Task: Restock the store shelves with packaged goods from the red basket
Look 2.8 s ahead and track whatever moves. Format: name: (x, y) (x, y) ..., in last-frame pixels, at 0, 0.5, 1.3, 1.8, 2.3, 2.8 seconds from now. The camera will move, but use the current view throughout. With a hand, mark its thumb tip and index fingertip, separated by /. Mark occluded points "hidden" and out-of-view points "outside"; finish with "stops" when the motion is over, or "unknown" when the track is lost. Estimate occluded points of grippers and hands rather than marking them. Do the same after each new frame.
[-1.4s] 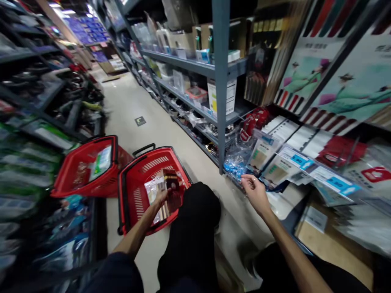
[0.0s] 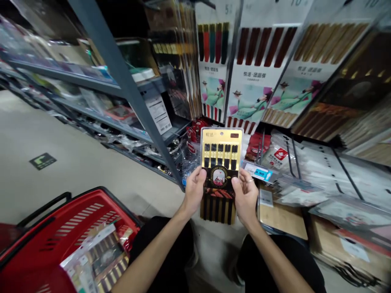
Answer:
gold and black chopstick pack: (220, 175) (175, 137) (142, 78) (149, 82) (163, 79) (164, 77)
left hand: (204, 169)/(210, 165) (163, 135)/(162, 128) (145, 130)/(148, 129) (149, 131)/(151, 132) (160, 136)/(163, 132) (162, 131)/(166, 130)
right hand: (233, 178)/(235, 169) (196, 144)/(205, 129) (149, 81)/(167, 71) (150, 78)/(168, 72) (170, 93)/(182, 85) outside

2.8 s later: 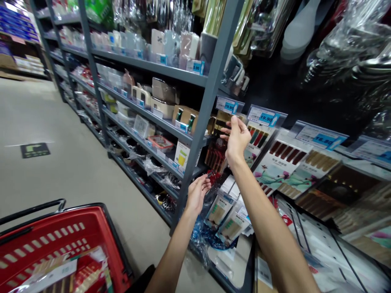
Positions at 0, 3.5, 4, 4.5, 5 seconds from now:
dark brown chopstick pack with white top: hidden hidden hidden (227, 202) (299, 240)
right hand: (235, 117)/(234, 120) outside/(211, 292) outside (289, 254)/(267, 229) (317, 240)/(303, 231)

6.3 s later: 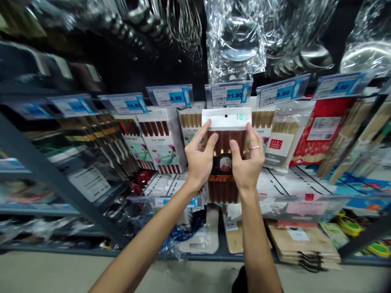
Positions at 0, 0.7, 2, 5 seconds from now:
dark brown chopstick pack with white top: (225, 157) (228, 150) (224, 139) hidden
left hand: (218, 134)/(212, 119) (220, 119)/(216, 108) (215, 124)/(213, 120) unknown
right hand: (235, 142)/(247, 121) (235, 126)/(243, 109) (217, 148)/(218, 140) unknown

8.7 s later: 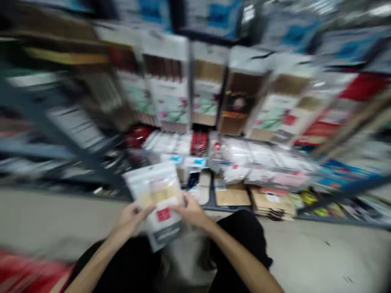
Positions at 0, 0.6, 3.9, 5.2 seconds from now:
white bag of bamboo skewers with red logo: (159, 205) (157, 206) (171, 224) (346, 131)
left hand: (159, 209)/(155, 209) (149, 202)/(154, 198) (167, 223)/(160, 220) (332, 142)/(344, 106)
right hand: (166, 212)/(171, 200) (165, 203)/(165, 196) (186, 232)/(191, 211) (371, 124)/outside

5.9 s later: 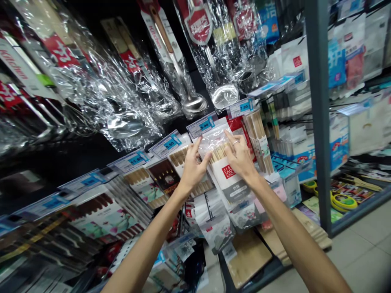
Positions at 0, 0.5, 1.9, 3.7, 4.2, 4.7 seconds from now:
white bag of bamboo skewers with red logo: (224, 163) (225, 165) (217, 159) hidden hidden (207, 165)
left hand: (212, 154)/(203, 135) (210, 153)/(202, 137) (199, 137)/(201, 140) unknown
right hand: (227, 147)/(224, 130) (217, 140)/(217, 125) (222, 126)/(220, 132) unknown

